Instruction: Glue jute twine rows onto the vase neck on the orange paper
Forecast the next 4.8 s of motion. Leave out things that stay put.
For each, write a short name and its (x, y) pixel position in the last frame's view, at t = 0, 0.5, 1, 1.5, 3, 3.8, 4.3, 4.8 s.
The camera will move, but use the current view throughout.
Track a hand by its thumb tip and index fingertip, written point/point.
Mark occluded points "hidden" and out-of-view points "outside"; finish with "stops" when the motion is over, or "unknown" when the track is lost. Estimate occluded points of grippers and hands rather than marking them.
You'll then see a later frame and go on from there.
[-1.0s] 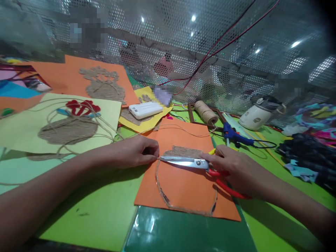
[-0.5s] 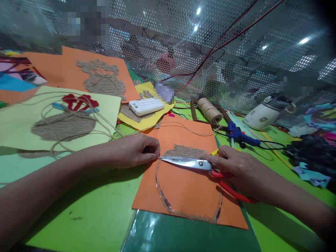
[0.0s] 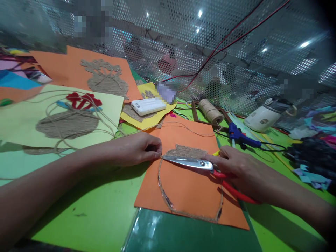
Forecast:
scissors with red and yellow handles: (210, 167) (210, 168) (210, 168) (210, 168) (210, 172) (283, 188) (286, 186) (286, 190)
long strand of jute twine: (161, 157) (160, 157) (160, 156) (160, 157) (160, 157) (158, 141) (162, 140) (200, 158)
left hand: (158, 157)/(153, 160) (158, 158)/(152, 159) (157, 157)/(152, 159) (157, 156)/(153, 160) (156, 156)/(152, 159) (154, 140)/(156, 143) (165, 142)/(161, 141) unknown
right hand: (218, 170)/(206, 164) (216, 169)/(205, 165) (216, 171)/(206, 167) (217, 169)/(207, 167) (217, 174)/(211, 171) (277, 194)/(266, 173) (288, 176)/(280, 170) (196, 168)/(199, 169)

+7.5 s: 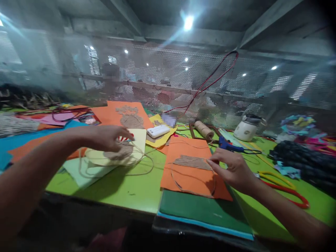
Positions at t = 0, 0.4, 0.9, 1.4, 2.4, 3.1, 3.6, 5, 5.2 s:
blue hot glue gun: (228, 146) (228, 146) (228, 146) (228, 146) (228, 146) (228, 146) (223, 141) (200, 154) (194, 153)
long strand of jute twine: (144, 155) (204, 155) (195, 158) (187, 146) (179, 149) (179, 149) (179, 152) (177, 148) (177, 150)
right hand: (209, 159)/(211, 168) (210, 156)/(211, 163) (209, 160)/(208, 161) (223, 150)/(225, 152) (230, 140)/(234, 157) (236, 139)/(237, 137) (225, 146)/(227, 141) (204, 160)/(203, 163) (196, 159)/(204, 165)

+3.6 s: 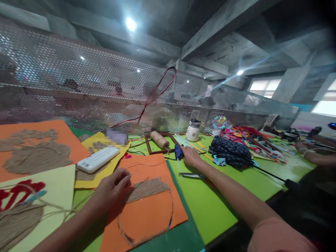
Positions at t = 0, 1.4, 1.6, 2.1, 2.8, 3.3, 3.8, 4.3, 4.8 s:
blue hot glue gun: (179, 152) (153, 189) (147, 190) (144, 191) (147, 190) (147, 189) (147, 190) (160, 184) (147, 188)
left hand: (132, 176)/(128, 183) (128, 175)/(125, 179) (129, 179)/(127, 183) (129, 182)/(129, 185) (126, 183)/(128, 186) (127, 184)/(129, 187) (128, 183)/(128, 187) stops
right hand: (181, 156)/(182, 150) (158, 196)/(158, 198) (149, 198)/(159, 200) (145, 198)/(158, 200) (151, 197)/(158, 199) (152, 198)/(161, 197) (150, 198)/(161, 197) (163, 192)/(170, 194) (149, 198)/(158, 197)

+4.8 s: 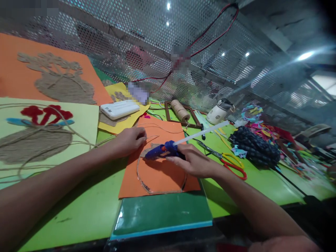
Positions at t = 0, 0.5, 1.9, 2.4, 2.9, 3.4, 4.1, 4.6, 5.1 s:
blue hot glue gun: (165, 150) (186, 151) (193, 151) (195, 151) (197, 152) (204, 151) stops
right hand: (166, 159)/(175, 161) (187, 158)/(193, 163) (192, 159)/(196, 163) (195, 159)/(195, 160) (198, 159)/(200, 161) (206, 158)/(200, 157) (206, 157)/(210, 162) (208, 156)/(211, 161) (206, 157)/(208, 158)

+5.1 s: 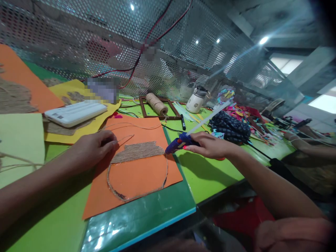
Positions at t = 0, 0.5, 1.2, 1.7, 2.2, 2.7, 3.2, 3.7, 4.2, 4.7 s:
blue hot glue gun: (181, 142) (183, 141) (186, 145) (190, 117) (176, 122) (179, 123) stops
long strand of jute twine: (121, 143) (120, 144) (120, 144) (119, 143) (130, 153) (150, 158) (156, 159) (156, 154) (155, 157) (154, 157)
left hand: (118, 143)/(114, 147) (118, 141)/(114, 147) (116, 141)/(114, 147) (116, 141)/(111, 147) (126, 145)/(125, 150) (146, 155)/(142, 160) (153, 157)/(149, 163) (152, 152)/(150, 156) (150, 154)/(146, 161) (149, 156)/(145, 163)
right hand: (183, 149)/(187, 149) (184, 150)/(187, 148) (189, 152)/(195, 154) (188, 120)/(185, 118) (178, 125)/(176, 122) (169, 138)/(170, 142) (167, 148)/(166, 151) (170, 148)/(166, 152) (172, 151)/(167, 154) (169, 156)/(165, 159)

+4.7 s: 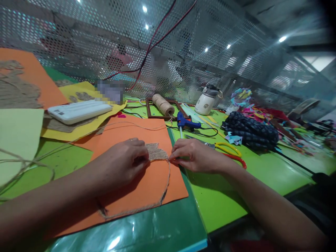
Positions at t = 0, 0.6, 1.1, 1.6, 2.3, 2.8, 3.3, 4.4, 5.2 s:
long strand of jute twine: (154, 160) (154, 161) (154, 160) (155, 160) (155, 160) (151, 162) (150, 161) (148, 160) (146, 160)
left hand: (148, 159)/(144, 167) (147, 159)/(144, 169) (147, 160)/(144, 168) (148, 161)/(144, 170) (149, 161)/(143, 171) (142, 159)/(136, 168) (141, 157)/(135, 165) stops
right hand: (172, 161)/(168, 164) (173, 160)/(171, 163) (171, 162)/(169, 166) (172, 159)/(170, 163) (171, 162)/(172, 167) (172, 162)/(173, 169) (171, 162)/(174, 168) (164, 165)/(161, 166) (158, 164)/(153, 160)

